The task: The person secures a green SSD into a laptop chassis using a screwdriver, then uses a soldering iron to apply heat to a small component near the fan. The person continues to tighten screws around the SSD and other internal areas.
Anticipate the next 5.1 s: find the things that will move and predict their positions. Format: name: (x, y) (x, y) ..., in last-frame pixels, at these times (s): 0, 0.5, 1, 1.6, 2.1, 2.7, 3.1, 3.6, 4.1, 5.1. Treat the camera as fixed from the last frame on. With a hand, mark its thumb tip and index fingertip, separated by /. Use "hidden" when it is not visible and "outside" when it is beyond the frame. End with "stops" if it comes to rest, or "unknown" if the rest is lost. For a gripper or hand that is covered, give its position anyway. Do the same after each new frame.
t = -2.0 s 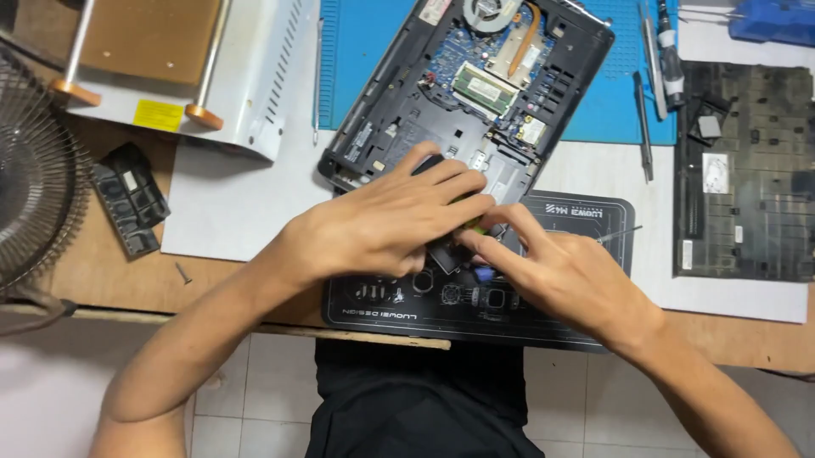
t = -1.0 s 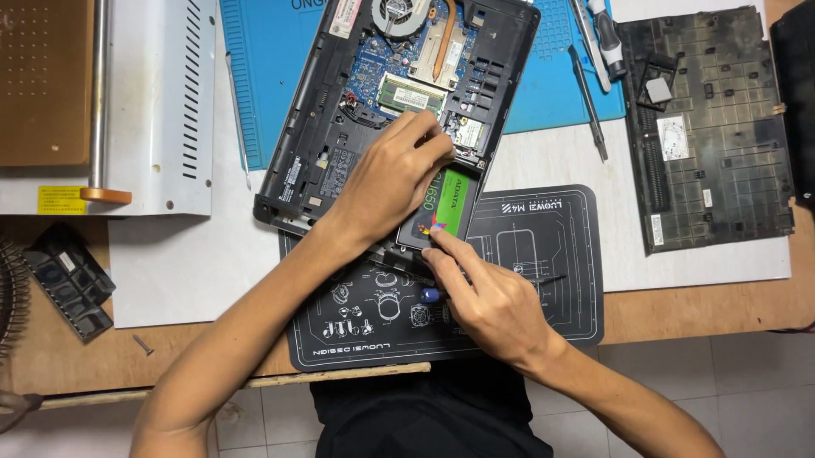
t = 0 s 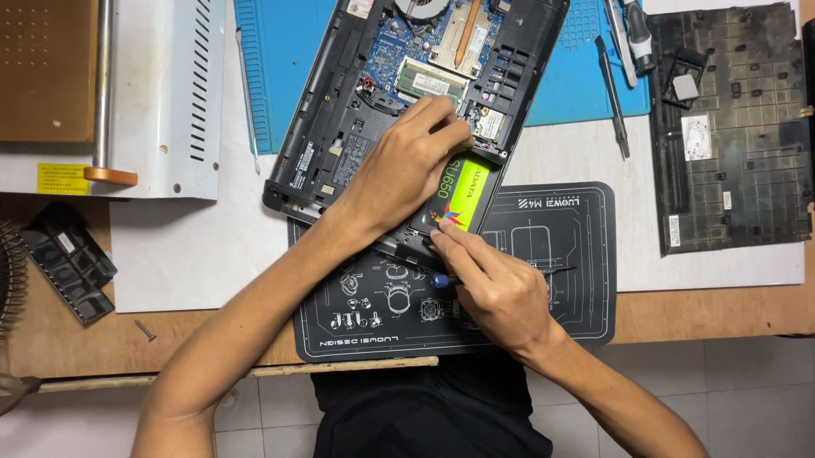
green ADATA SSD: (458, 195) (461, 193) (459, 203) (461, 203) (459, 197) (451, 192) (457, 194) (470, 194) (479, 192) (482, 197)
black screwdriver with blue cap: (497, 275) (497, 275) (522, 268) (560, 181) (555, 175) (545, 169) (533, 216) (530, 257) (518, 263) (622, 137)
left hand: (452, 139)/(474, 144) (453, 136)/(476, 140) (449, 153)/(467, 163) (466, 207)/(458, 177) (451, 231)/(460, 229) (442, 227)/(457, 226) (455, 241)/(446, 231) (455, 233)/(442, 229) (469, 149)/(511, 126) (482, 181)/(504, 152)
right hand: (449, 251)/(435, 240) (453, 257)/(437, 248) (458, 233)/(461, 208) (494, 160)/(503, 155) (489, 154)/(511, 154) (482, 155)/(492, 149) (472, 218)/(473, 204) (457, 252)/(464, 235) (475, 244)/(465, 231) (588, 153)/(563, 128)

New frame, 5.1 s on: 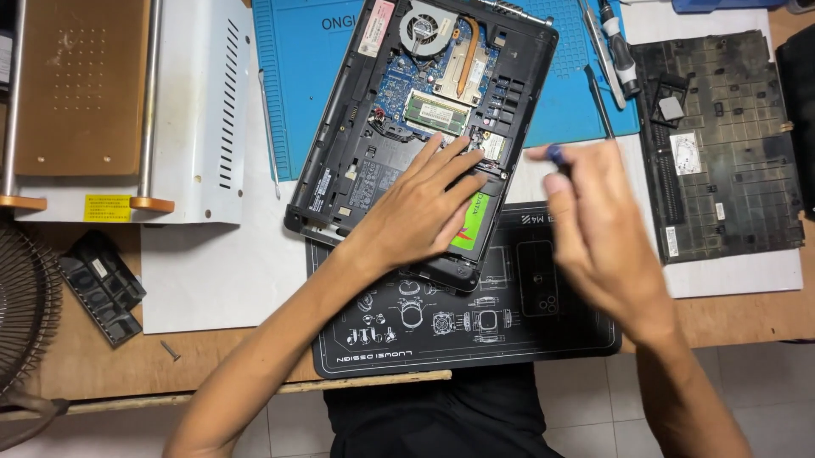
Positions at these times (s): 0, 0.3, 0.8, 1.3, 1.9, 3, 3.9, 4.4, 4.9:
black screwdriver with blue cap: (567, 168) (692, 135) (561, 163) (540, 179) (595, 172) (602, 156) (584, 150) (585, 135) (573, 131)
left hand: (468, 205)/(487, 178) (464, 191)/(465, 164) (452, 180)/(440, 158) (447, 184)/(452, 182) (432, 175)/(432, 169) (496, 255)/(485, 190) (494, 252)/(480, 195) (307, 94)/(319, 86) (309, 98)/(307, 105)
right hand: (556, 178)/(535, 156) (665, 129)/(699, 127) (584, 158)/(597, 154) (562, 171)/(581, 170) (641, 167)/(655, 167) (630, 146)/(682, 152) (568, 143)/(657, 132) (581, 124)/(657, 116) (588, 125)/(637, 113)

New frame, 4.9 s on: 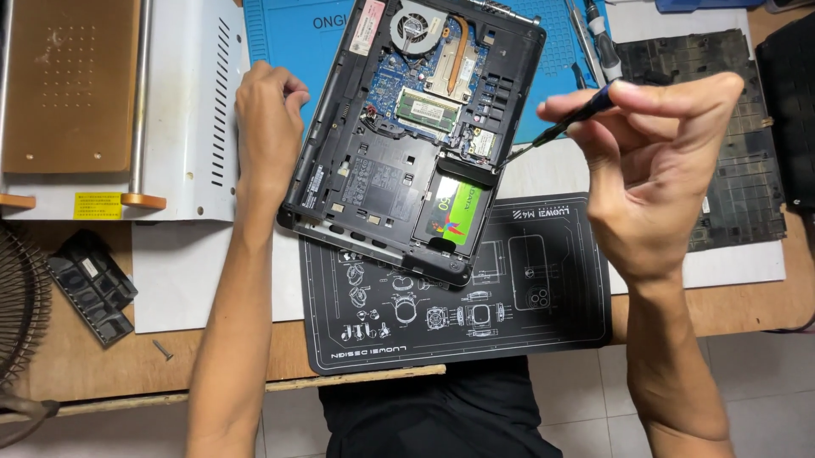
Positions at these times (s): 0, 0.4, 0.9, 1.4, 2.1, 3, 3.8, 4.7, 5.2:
black screwdriver with blue cap: (568, 121) (572, 133) (570, 131) (572, 142) (666, 115) (621, 157) (614, 163) (612, 157) (606, 163)
left hand: (305, 93)/(302, 100) (351, 113)/(375, 117) (476, 219)/(493, 208) (475, 219)/(490, 209) (451, 218)/(486, 215) (453, 190)/(452, 182) (451, 191)/(452, 185) (439, 187)/(447, 179) (431, 179)/(439, 173)
right hand: (583, 115)/(631, 102) (560, 124)/(639, 112) (558, 137)/(636, 109) (548, 147)/(643, 126) (686, 100)/(798, 69) (631, 152)/(711, 153) (622, 159)/(696, 165) (620, 154)/(695, 156) (613, 159)/(686, 162)

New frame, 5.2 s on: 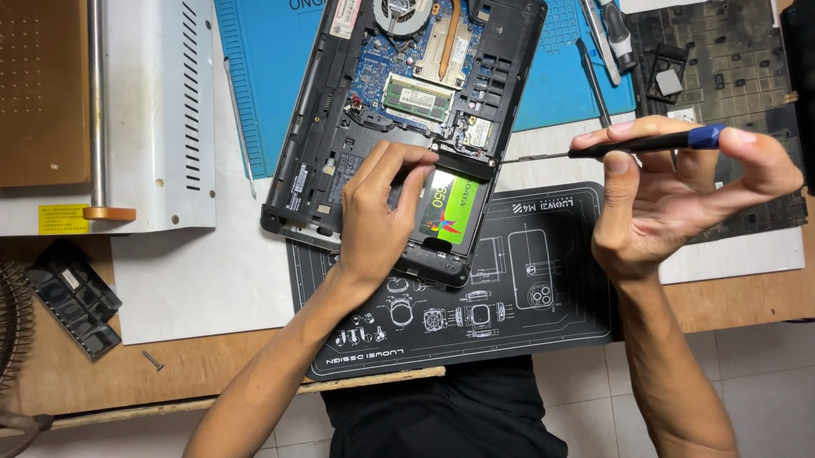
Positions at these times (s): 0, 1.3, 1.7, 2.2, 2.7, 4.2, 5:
black screwdriver with blue cap: (618, 148) (570, 252) (630, 220) (652, 177) (653, 185) (612, 199) (603, 220)
left hand: (426, 167)/(434, 161) (451, 192)/(470, 192) (433, 206)/(475, 188) (439, 202)/(466, 179) (419, 204)/(471, 157) (459, 202)/(460, 195) (500, 222)/(501, 175)
right hand: (625, 143)/(711, 146) (565, 252)/(622, 287) (645, 225)/(776, 287) (682, 176)/(779, 190) (681, 185)/(788, 200) (636, 197)/(736, 205) (616, 216)/(725, 234)

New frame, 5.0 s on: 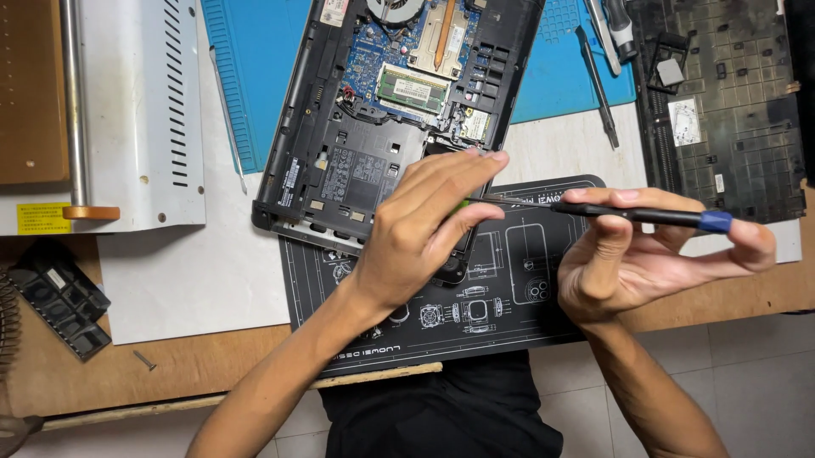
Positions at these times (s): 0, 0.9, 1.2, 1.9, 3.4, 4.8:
black screwdriver with blue cap: (605, 211) (536, 167) (534, 169) (563, 121) (573, 112) (503, 93)
left hand: (500, 214)/(502, 165) (446, 241)/(438, 233) (437, 227)/(446, 238) (468, 241)/(454, 222) (517, 258)/(499, 187) (516, 254)/(502, 186)
right hand: (618, 207)/(731, 225) (491, 164)/(492, 147) (510, 160)/(501, 156) (530, 132)/(537, 126) (573, 111)/(670, 93) (515, 104)/(538, 62)

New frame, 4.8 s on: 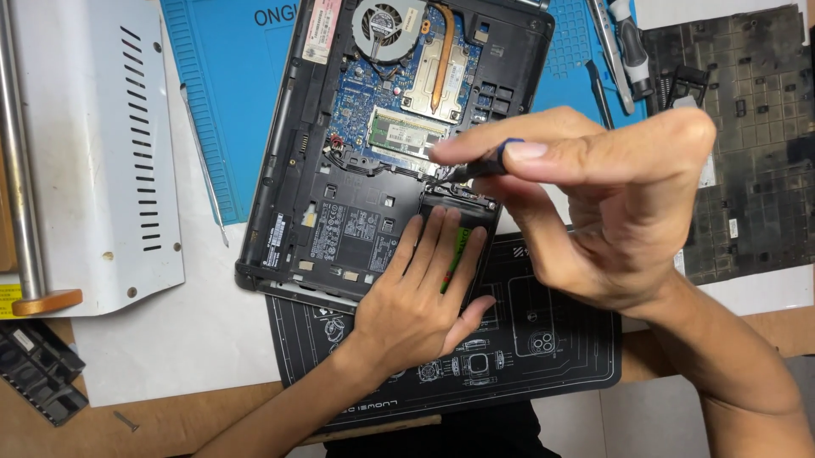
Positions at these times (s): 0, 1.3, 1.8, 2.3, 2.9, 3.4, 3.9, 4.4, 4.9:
black screwdriver with blue cap: (474, 168) (486, 187) (458, 163) (499, 174) (468, 203) (566, 173) (560, 184) (456, 329) (403, 339)
tiny screw: hidden hidden hidden (394, 209) (386, 212) (361, 200) (358, 204) hidden hidden
left hand: (497, 302)/(482, 232) (490, 288)/(473, 248) (408, 223)/(399, 199) (390, 221)/(389, 205) (385, 220)/(379, 212) (352, 202)/(352, 194) (355, 207)/(354, 202) (253, 195)/(316, 146) (249, 195)/(326, 151)
right hand: (491, 169)/(511, 150) (468, 205)/(524, 184) (464, 173)/(517, 135) (519, 163)/(641, 145) (468, 197)/(581, 198) (549, 162)/(697, 195) (595, 173)/(755, 197) (481, 323)/(522, 352) (424, 346)/(421, 349)

